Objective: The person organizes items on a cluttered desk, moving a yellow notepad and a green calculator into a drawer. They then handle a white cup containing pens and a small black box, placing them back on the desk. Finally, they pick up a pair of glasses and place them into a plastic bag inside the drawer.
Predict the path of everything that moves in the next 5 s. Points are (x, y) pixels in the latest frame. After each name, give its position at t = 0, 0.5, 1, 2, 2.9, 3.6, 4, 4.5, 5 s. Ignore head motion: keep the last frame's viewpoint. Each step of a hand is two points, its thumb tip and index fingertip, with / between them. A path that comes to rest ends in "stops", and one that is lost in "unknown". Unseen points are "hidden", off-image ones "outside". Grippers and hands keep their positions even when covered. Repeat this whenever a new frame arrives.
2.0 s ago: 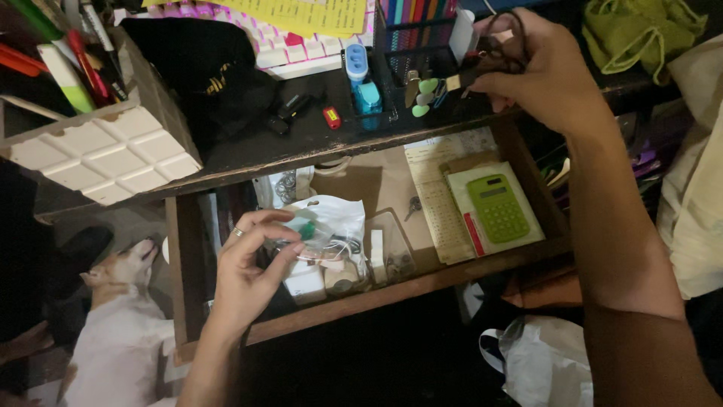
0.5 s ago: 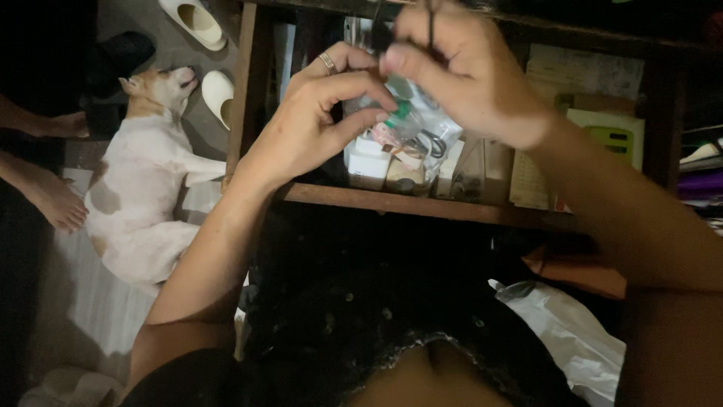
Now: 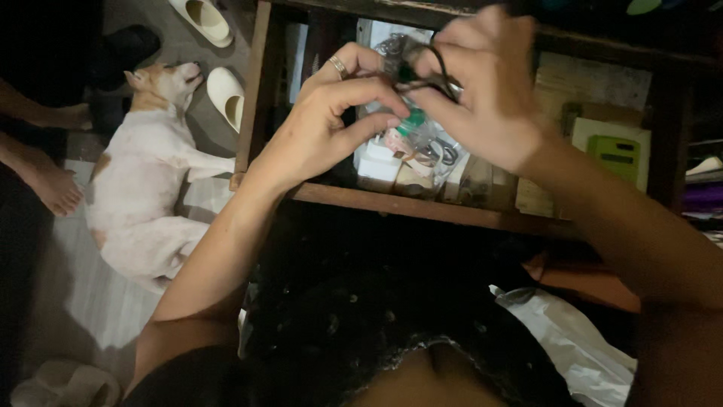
black cable with green plug: (425, 68) (421, 105) (415, 108) (426, 116) (436, 115) (434, 109) stops
clear zip bag with charger and tape: (411, 141) (413, 147) (415, 145) (428, 141) (424, 140) (423, 138) (419, 132) stops
left hand: (398, 129)/(399, 112) (407, 132)/(404, 120) (409, 104)/(389, 84) (410, 123)/(390, 103) (402, 116)/(387, 100) (399, 105)/(381, 99) (393, 97)/(392, 62) stops
right hand: (413, 97)/(430, 85) (439, 111)/(441, 94) (431, 127)/(437, 114) (467, 127)/(451, 114) (461, 107)/(456, 104) (466, 99)/(468, 86) (523, 145)/(524, 132) (537, 115)/(528, 121) (514, 118)/(513, 101)

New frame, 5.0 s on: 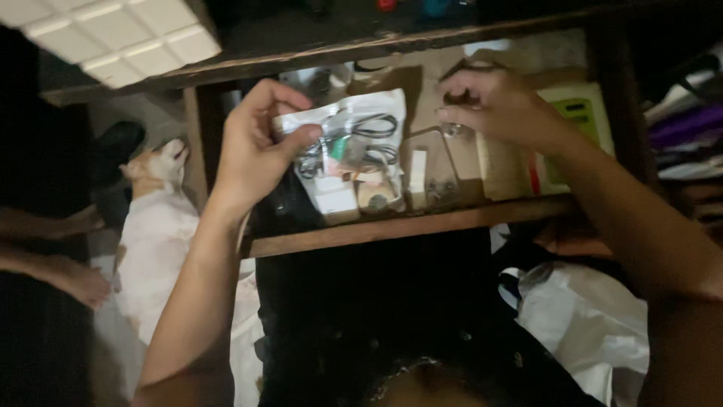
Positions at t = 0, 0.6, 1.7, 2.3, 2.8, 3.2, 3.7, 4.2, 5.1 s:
black cable with green plug: (357, 128) (318, 147) hidden (347, 134) (348, 127) (335, 129) (339, 135) (341, 130) (345, 140)
clear zip bag with charger and tape: (351, 156) (340, 165) (352, 166) (357, 167) (358, 164) (355, 159) (357, 157) (354, 155) (361, 167)
left hand: (321, 130)/(305, 105) (326, 134)/(318, 122) (344, 128)/(338, 119) (338, 139)/(330, 136) (322, 131)/(314, 128) (318, 126)/(304, 133) (320, 118)/(314, 121) (305, 119)/(304, 108) (320, 135)/(331, 107)
right hand: (445, 116)/(443, 100) (372, 117)/(375, 114) (358, 128)/(358, 113) (368, 131)/(374, 123) (389, 127)/(395, 122) (395, 117)/(398, 121) (391, 113)/(392, 117) (397, 105)/(394, 94) (442, 137)/(444, 123)

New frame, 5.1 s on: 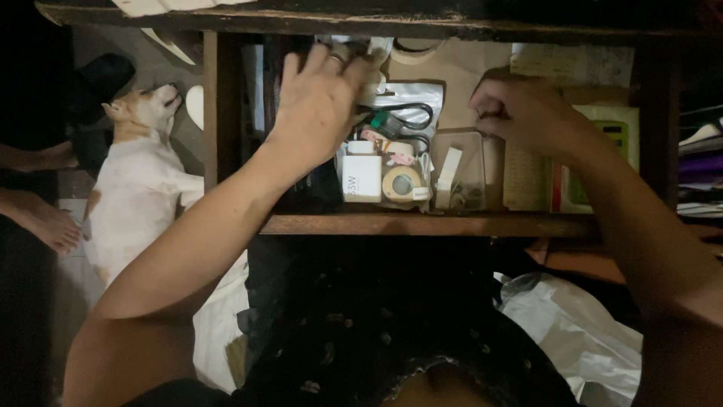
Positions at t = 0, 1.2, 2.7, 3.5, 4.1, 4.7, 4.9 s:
clear zip bag with charger and tape: (390, 145) (371, 136) (376, 143) (382, 151) stops
left hand: (349, 102)/(366, 73) (400, 204)/(425, 118) (414, 215)/(432, 116) outside outside outside outside
right hand: (475, 126)/(479, 111) (445, 149)/(457, 137) (448, 149)/(455, 134) outside outside outside outside

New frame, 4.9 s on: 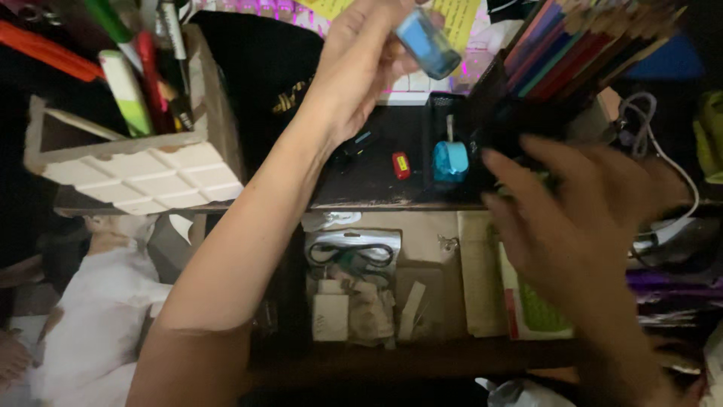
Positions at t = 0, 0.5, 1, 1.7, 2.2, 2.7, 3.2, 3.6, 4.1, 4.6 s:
light blue correction tape: (427, 43) (404, 83) (396, 105) (423, 109) (354, 40) (344, 27) (344, 29) (342, 30) (397, 98) (432, 98)
teal correction tape: (450, 161) (450, 161) (450, 161) (461, 116) (369, 5) outside outside (389, 16) (441, 55) (554, 96)
small silver stick: (450, 127) hidden hidden hidden hidden hidden (416, 129) (386, 140) (380, 148) (380, 148)
left hand: outside/(424, 7) (395, 34)/(424, 56) (421, 36)/(449, 66) (453, 145)/(452, 109) outside outside outside outside (422, 59)/(456, 34) (435, 101)/(475, 39)
right hand: (499, 202)/(501, 168) (474, 170)/(469, 150) (478, 147)/(484, 142) (494, 93)/(500, 83) (461, 133)/(468, 131) (462, 117)/(471, 116) (443, 104)/(440, 103) (407, 123)/(404, 124) (439, 102)/(448, 53) (547, 114)/(579, 81)

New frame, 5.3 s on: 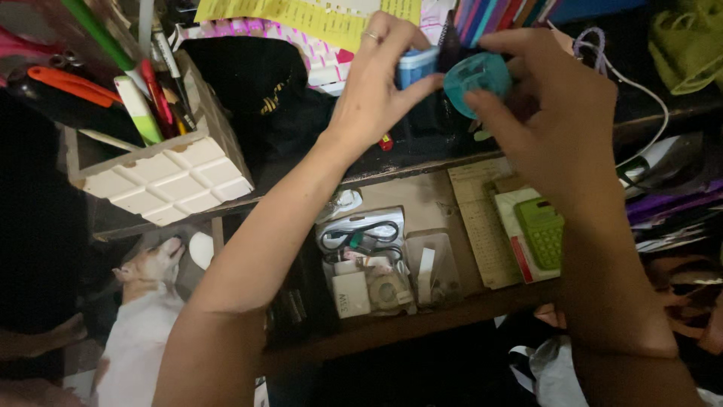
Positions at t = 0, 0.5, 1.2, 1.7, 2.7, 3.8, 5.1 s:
light blue correction tape: (417, 68) (415, 66) (415, 80) (418, 69) (427, 79) stops
teal correction tape: (477, 84) (451, 88) (434, 94) (425, 105) (448, 111) stops
black mesh organizer with colored pencils: (469, 102) (469, 102) (469, 102) (469, 102) (469, 102) (469, 102) (519, 79)
left hand: (439, 82)/(423, 48) (430, 70)/(424, 48) (420, 78)/(418, 57) (416, 90)/(411, 54) (440, 128)/(431, 49) (433, 124)/(428, 81) (463, 47)/outside
right hand: (471, 94)/(489, 48) (445, 104)/(458, 56) (431, 122)/(437, 63) (427, 121)/(429, 79) (553, 120)/(561, 102) (541, 99)/(539, 78) (528, 144)/(547, 105)

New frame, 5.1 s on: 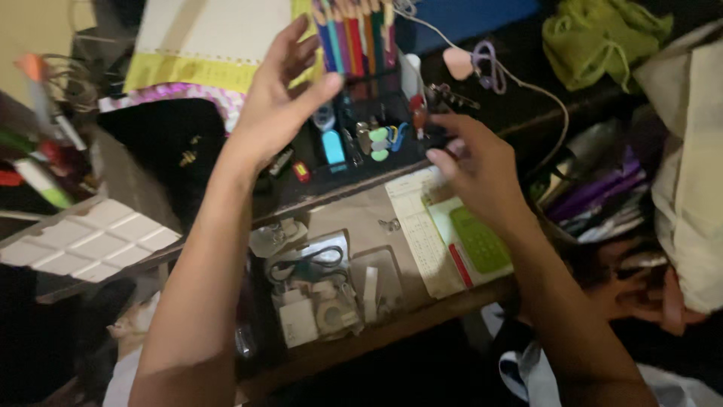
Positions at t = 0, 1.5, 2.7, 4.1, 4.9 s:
light blue correction tape: (324, 116) (309, 127) hidden hidden hidden
teal correction tape: (333, 148) (306, 153) (300, 157) (287, 164) (287, 164)
black mesh organizer with colored pencils: (371, 111) (353, 134) (349, 141) (313, 154) (313, 154)
blue and white glue stick: hidden (404, 105) (404, 113) (308, 128) (310, 142)
left hand: (338, 87)/(300, 18) (344, 113)/(345, 66) (340, 121)/(346, 79) (312, 132)/(308, 117) (294, 140)/(293, 159)
right hand: (431, 157)/(438, 119) (403, 99)/(406, 91) (407, 101)/(408, 98) (309, 135)/(322, 126) (317, 151)/(307, 132)

